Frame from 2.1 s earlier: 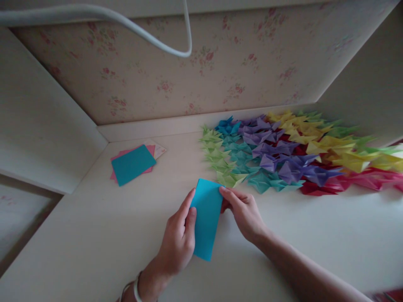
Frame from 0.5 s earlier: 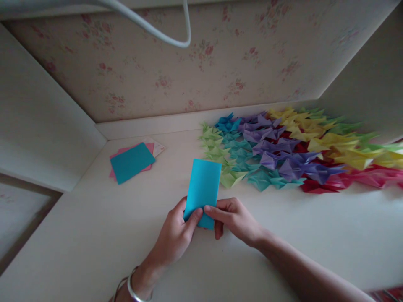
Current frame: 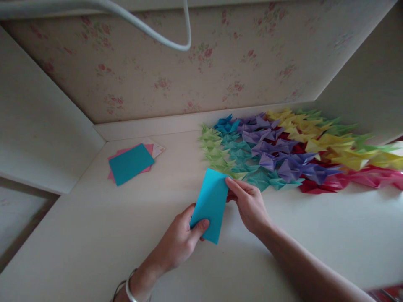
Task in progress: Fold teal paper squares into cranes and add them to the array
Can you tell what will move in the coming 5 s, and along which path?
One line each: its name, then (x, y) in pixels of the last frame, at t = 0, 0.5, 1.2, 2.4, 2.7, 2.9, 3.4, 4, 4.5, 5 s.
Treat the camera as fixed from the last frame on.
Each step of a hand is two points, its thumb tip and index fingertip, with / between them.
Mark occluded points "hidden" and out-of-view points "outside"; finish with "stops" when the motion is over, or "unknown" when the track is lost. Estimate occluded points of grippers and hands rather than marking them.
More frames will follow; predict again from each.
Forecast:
folded teal origami paper: (211, 205) (200, 196) (198, 205) (200, 213) (201, 213) (202, 214) (199, 211) (197, 217) (198, 216) (197, 213)
left hand: (212, 218)/(212, 215) (202, 207)/(203, 205) (188, 197)/(190, 187) (196, 205)/(192, 190) (196, 205)/(195, 191) (195, 205)/(196, 192) (191, 202)/(191, 187) (188, 199)/(188, 198) (186, 199)/(186, 196) (185, 197)/(186, 195)
right hand: (227, 177)/(224, 190) (217, 204)/(204, 195) (213, 201)/(213, 215) (209, 204)/(208, 204) (209, 204)/(208, 199) (209, 202)/(208, 198) (209, 199)/(204, 204) (208, 200)/(205, 207) (206, 198)/(212, 214) (206, 203)/(214, 218)

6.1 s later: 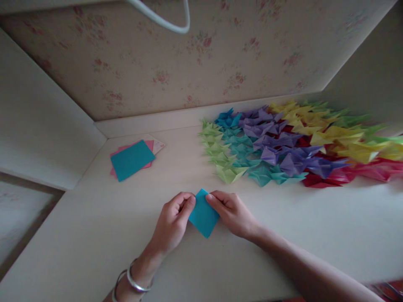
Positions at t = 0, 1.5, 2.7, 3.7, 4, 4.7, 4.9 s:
folded teal origami paper: (204, 214) (204, 213) (192, 189) (194, 187) (191, 187) stops
left hand: (196, 198)/(197, 207) (188, 193)/(195, 191) (193, 195)/(194, 208) (198, 200)/(199, 207) (196, 197)/(198, 206) (193, 195)/(196, 198) (194, 196)/(197, 202)
right hand: (205, 195)/(213, 211) (213, 189)/(216, 205) (210, 210)/(205, 211) (213, 189)/(210, 193) (212, 192)/(209, 196) (215, 192)/(216, 198) (215, 189)/(216, 197)

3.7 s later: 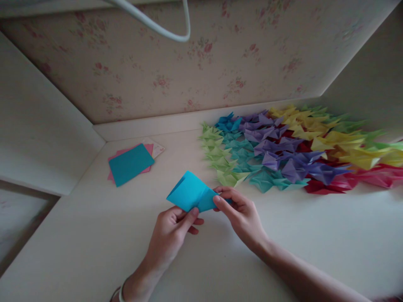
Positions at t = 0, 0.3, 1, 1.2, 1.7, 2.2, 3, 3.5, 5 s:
folded teal origami paper: (195, 195) (192, 195) (193, 191) (192, 193) (197, 195) (195, 195) (194, 195) (192, 197) (203, 209)
left hand: (199, 208)/(201, 216) (197, 205)/(199, 215) (194, 203)/(197, 206) (195, 204)/(198, 211) (200, 211)/(202, 216) (197, 208)/(200, 214) (196, 207)/(198, 210) (198, 207)/(199, 216) (202, 214)/(204, 225)
right hand: (214, 198)/(212, 201) (214, 200)/(211, 204) (217, 201)/(218, 207) (217, 198)/(218, 205) (218, 198)/(221, 208) (218, 199)/(222, 213) (219, 199)/(221, 203) (217, 204)/(216, 206) (210, 202)/(208, 209)

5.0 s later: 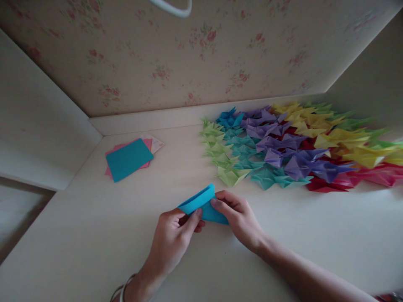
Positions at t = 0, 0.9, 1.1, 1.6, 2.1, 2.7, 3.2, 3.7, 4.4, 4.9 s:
folded teal origami paper: (203, 206) (202, 204) (200, 201) (199, 192) (199, 194) (193, 188) (195, 193) (196, 195) (197, 197) (198, 198)
left hand: (202, 211)/(204, 222) (204, 211)/(209, 225) (204, 210)/(209, 223) (199, 202)/(204, 217) (196, 201)/(199, 215) (190, 198)/(195, 205) (199, 205)/(203, 208) (199, 207)/(205, 208) (208, 210)/(211, 218) (207, 210)/(211, 217)
right hand: (211, 199)/(209, 206) (205, 208)/(204, 209) (201, 216)/(203, 208) (203, 209)/(204, 199) (210, 201)/(216, 204) (208, 204)/(213, 205) (214, 193)/(214, 201) (218, 191)/(217, 194) (217, 190)/(218, 196) (219, 189)/(219, 197)

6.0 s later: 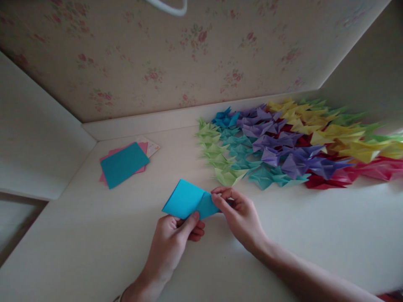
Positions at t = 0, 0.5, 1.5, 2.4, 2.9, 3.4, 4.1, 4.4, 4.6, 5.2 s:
folded teal origami paper: (191, 201) (192, 198) (193, 191) (194, 191) (193, 190) (193, 191) (194, 190) (194, 190) (194, 190) (197, 204)
left hand: (202, 211)/(204, 224) (198, 207)/(201, 220) (192, 214)/(195, 210) (195, 213)/(196, 213) (191, 209)/(191, 205) (192, 211)/(192, 206) (194, 212)/(193, 207) (192, 209)/(177, 190) (192, 206)/(171, 186) (195, 210)/(195, 221)
right hand: (215, 194)/(220, 207) (215, 193)/(221, 205) (214, 197)/(214, 205) (213, 195)/(221, 207) (216, 196)/(214, 199) (214, 194)/(214, 200) (214, 194)/(214, 200) (214, 194)/(208, 192) (214, 195)/(208, 200) (212, 200)/(207, 206)

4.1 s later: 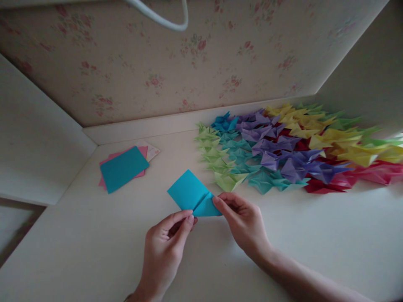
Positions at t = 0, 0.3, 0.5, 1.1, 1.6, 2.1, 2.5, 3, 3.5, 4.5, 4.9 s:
folded teal origami paper: (193, 195) (193, 195) (194, 195) (197, 209) (193, 206) (193, 209) (194, 209) (179, 202) (182, 201) (192, 202) (192, 198)
left hand: (193, 217)/(193, 212) (192, 214)/(176, 195) (192, 211)/(171, 191) (195, 215)/(194, 226) (197, 215)/(199, 224) (201, 220)/(203, 233) (197, 218)/(201, 234) (188, 209)/(190, 221) (187, 207)/(189, 216) (182, 207)/(177, 192) (183, 209)/(182, 201)
right hand: (214, 198)/(214, 205) (213, 199)/(207, 197) (214, 200)/(208, 205) (211, 205)/(206, 211) (211, 204)/(204, 206) (208, 205)/(208, 214) (199, 224)/(201, 208) (207, 208)/(209, 203) (211, 199)/(211, 196) (206, 229)/(199, 228) (209, 209)/(204, 217)

